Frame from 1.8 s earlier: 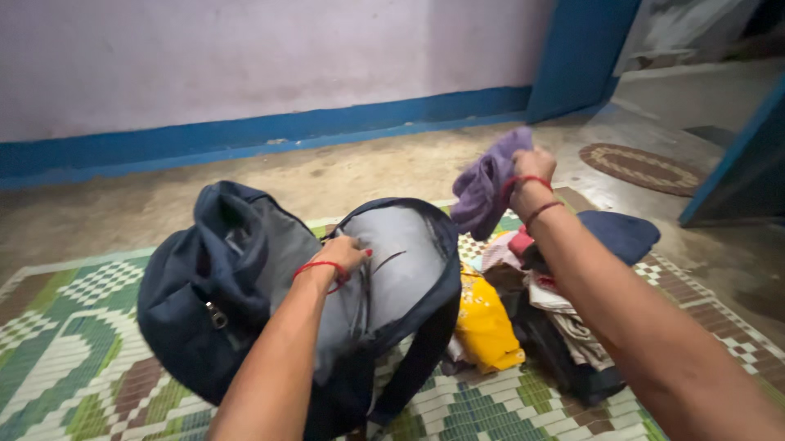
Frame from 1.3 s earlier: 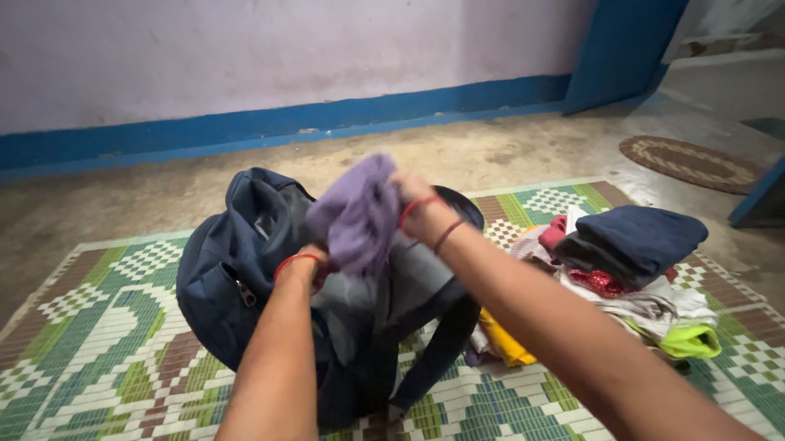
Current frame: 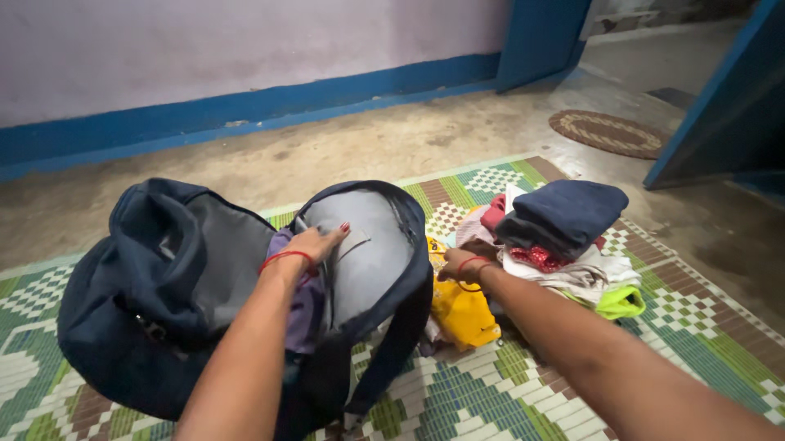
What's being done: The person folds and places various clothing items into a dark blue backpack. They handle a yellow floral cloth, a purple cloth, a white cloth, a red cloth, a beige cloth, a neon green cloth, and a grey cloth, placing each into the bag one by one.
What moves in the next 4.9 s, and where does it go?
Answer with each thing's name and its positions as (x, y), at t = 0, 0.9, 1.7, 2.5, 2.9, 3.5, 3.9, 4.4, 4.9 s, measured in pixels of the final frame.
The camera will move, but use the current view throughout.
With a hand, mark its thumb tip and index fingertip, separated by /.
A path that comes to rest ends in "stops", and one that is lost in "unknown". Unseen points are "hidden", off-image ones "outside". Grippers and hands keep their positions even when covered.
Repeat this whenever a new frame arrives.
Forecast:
dark blue backpack: (251, 306) (236, 297) (243, 307) (194, 303) stops
yellow floral cloth: (461, 304) (459, 280) (443, 168) (344, 186) (345, 174) (352, 191) (353, 192) (352, 132) (354, 147)
left hand: (348, 226)/(319, 242) (339, 234)/(303, 237) (355, 216)/(327, 222) (335, 168)/(334, 155) (332, 144)/(333, 136) (337, 140)/(340, 130) (323, 131)/(325, 119) (350, 138)/(339, 102) (306, 89)/(315, 84)
right hand: (439, 276)/(448, 269) (456, 250)/(457, 236) (457, 168)/(455, 151) (372, 137)/(347, 151) (370, 156)/(353, 141) (373, 131)/(356, 127) (384, 112)/(364, 111) (384, 94)/(368, 77) (386, 84)/(376, 78)

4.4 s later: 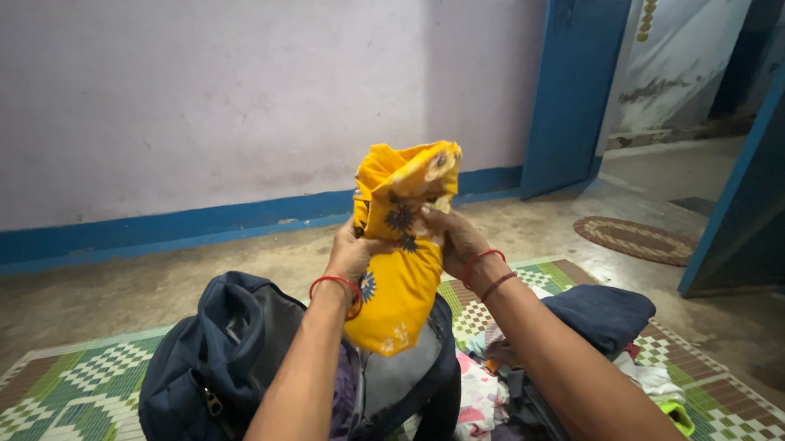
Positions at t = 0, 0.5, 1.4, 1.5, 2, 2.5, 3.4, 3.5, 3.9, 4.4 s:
dark blue backpack: (267, 367) (267, 367) (267, 367) (267, 367) (267, 367) (301, 416) (344, 397) (342, 394) (340, 395) (327, 388)
yellow floral cloth: (400, 245) (402, 256) (414, 243) (403, 237) (350, 297) (321, 328) (364, 380) stops
left hand: (395, 244)/(388, 216) (364, 207)/(371, 204) (391, 241)/(389, 219) (386, 232)/(378, 219) (330, 294)/(289, 296) (267, 319)/(252, 318) (371, 286)/(336, 264) (367, 303)/(335, 278) (353, 299)/(338, 261) (394, 319)/(369, 317)
right hand: (424, 213)/(412, 199) (425, 205)/(417, 200) (440, 191)/(414, 193) (440, 190)/(408, 196) (364, 295)/(368, 264) (338, 326)/(352, 274) (373, 347)/(359, 336) (399, 308)/(392, 298) (470, 307)/(452, 332) (439, 302)/(424, 311)

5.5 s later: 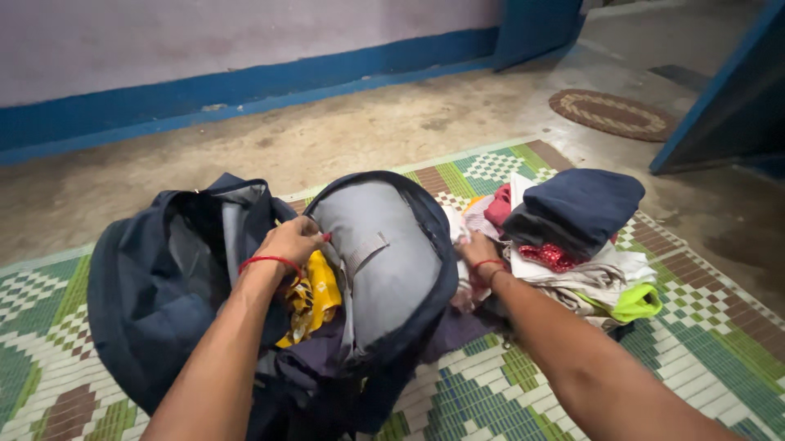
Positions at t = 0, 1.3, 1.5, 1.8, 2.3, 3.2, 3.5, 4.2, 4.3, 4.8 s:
dark blue backpack: (270, 312) (262, 399) (265, 409) (300, 404) (311, 339) (254, 361) (259, 352) (255, 326) (252, 319) (260, 309)
white cloth with pink print: (465, 260) (186, 426) (304, 328) (340, 325) outside stops
purple cloth with white label: (456, 331) (456, 331) (456, 331) (456, 331) (456, 331) (456, 331) (456, 331) (456, 331) (456, 331) (426, 288)
left hand: (324, 238)/(316, 234) (212, 167)/(215, 174) (244, 162)/(242, 168) (321, 173)/(311, 182) (309, 173)/(296, 179) (366, 200)/(266, 174) (334, 233)/(280, 175) (283, 259)/(234, 216) (280, 265)/(230, 221) (299, 269)/(249, 226)
right hand: (459, 241)/(461, 233) (304, 312)/(279, 260) (316, 330)/(294, 311) (327, 343)/(311, 336) (425, 213)/(436, 189) (364, 186)/(321, 223) (389, 188)/(356, 229) (425, 273)/(427, 277) (426, 279)/(430, 282) (406, 309)/(424, 281)

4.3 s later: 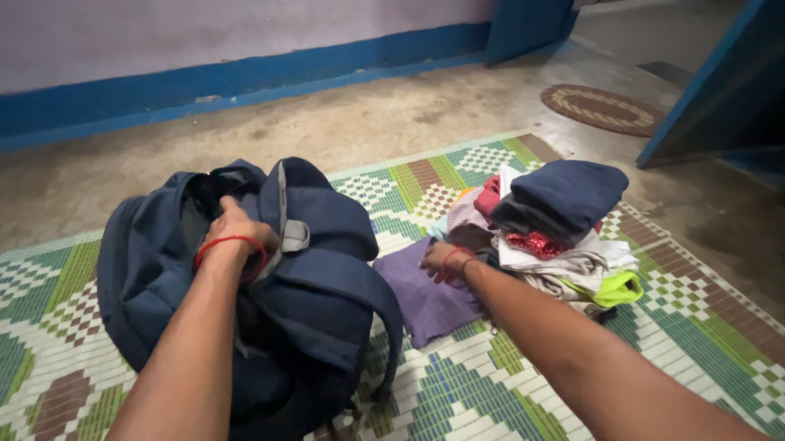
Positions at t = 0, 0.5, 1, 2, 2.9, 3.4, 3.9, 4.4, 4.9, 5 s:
dark blue backpack: (245, 296) (254, 276) (255, 279) outside stops
purple cloth with white label: (429, 294) (415, 260) (415, 264) (416, 156) (375, 135) (403, 135) (301, 124) (248, 85) (300, 86) (305, 86)
left hand: (273, 245)/(223, 202) (292, 251)/(241, 208) (293, 256)/(243, 215) (362, 128)/(381, 144) (331, 125)/(336, 115) (384, 113)/(340, 69) (269, 77)/(341, 73) (214, 71)/(294, 57) (235, 68)/(316, 67) (226, 68)/(310, 64)
right hand: (418, 265)/(423, 268) (398, 294)/(417, 267) (412, 295)/(414, 282) (454, 142)/(439, 138) (412, 102)/(398, 109) (393, 90)/(384, 90) outside/(331, 22) (411, 112)/(387, 124) (397, 51)/(335, 61) (407, 45)/(343, 53)

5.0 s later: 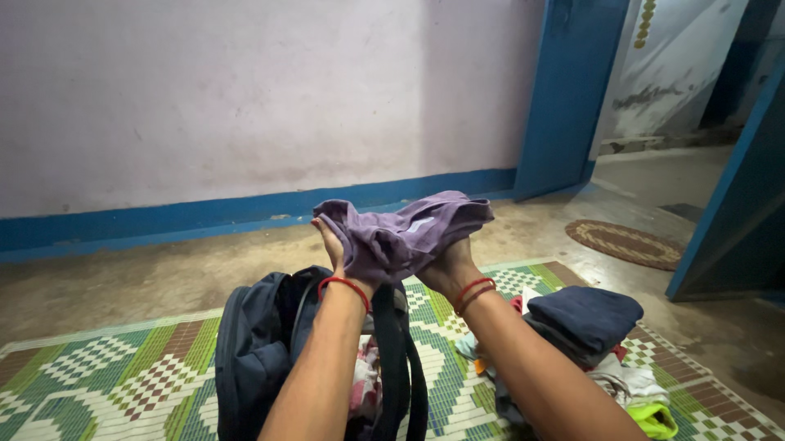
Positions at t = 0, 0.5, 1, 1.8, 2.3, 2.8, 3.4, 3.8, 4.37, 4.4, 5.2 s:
dark blue backpack: (307, 358) (307, 358) (307, 358) (307, 358) (307, 358) (307, 358) (307, 358) (329, 408) (349, 426) (349, 427) (333, 406)
purple cloth with white label: (397, 234) (391, 235) (402, 245) (387, 246) (388, 257) (394, 259) (383, 266) (382, 283) (379, 319) (380, 323) hidden
left hand: (329, 208)/(380, 205) (323, 198)/(367, 185) (378, 199)/(392, 194) (329, 201)/(355, 198) (362, 206)/(371, 207) (384, 207)/(388, 211) (339, 251)/(343, 266) (337, 353)/(326, 310) (300, 283)/(301, 282) (298, 282)/(301, 281) (374, 283)/(356, 276)
right hand: (447, 200)/(405, 202) (413, 202)/(391, 199) (418, 188)/(382, 197) (402, 225)/(390, 214) (396, 238)/(373, 215) (396, 245)/(384, 240) (389, 260)/(395, 239) (382, 279)/(398, 246) (375, 306)/(393, 275) (375, 309)/(392, 277) (414, 267)/(409, 261)

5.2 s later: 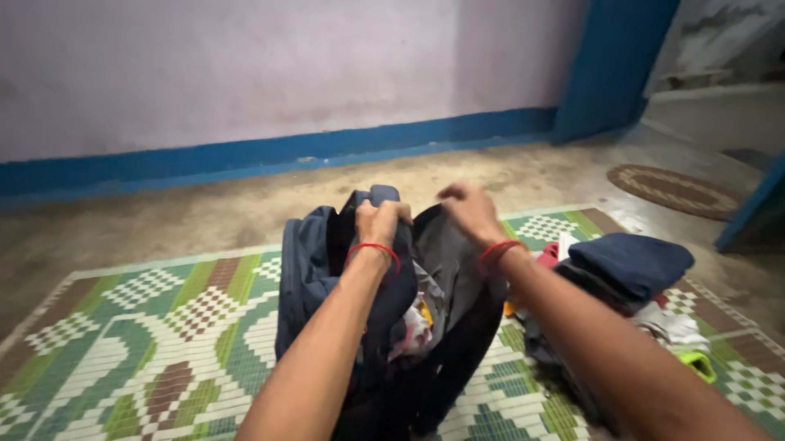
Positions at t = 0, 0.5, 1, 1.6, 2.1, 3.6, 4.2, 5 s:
dark blue backpack: (380, 312) (383, 319) (397, 322) (391, 312) (392, 325) (448, 328) (408, 330) (421, 319)
left hand: (406, 215)/(388, 208) (471, 178)/(436, 186) (386, 210)/(370, 201) (368, 249)/(359, 242) (352, 245)/(339, 219) (389, 238)/(364, 236) (376, 288)/(369, 293) (337, 363)/(319, 360)
right hand: (448, 202)/(442, 196) (455, 181)/(420, 202) (469, 204)/(477, 208) (453, 222)/(441, 217) (386, 257)/(415, 226) (389, 303)/(405, 300) (369, 265)/(371, 245) (361, 265)/(365, 227)

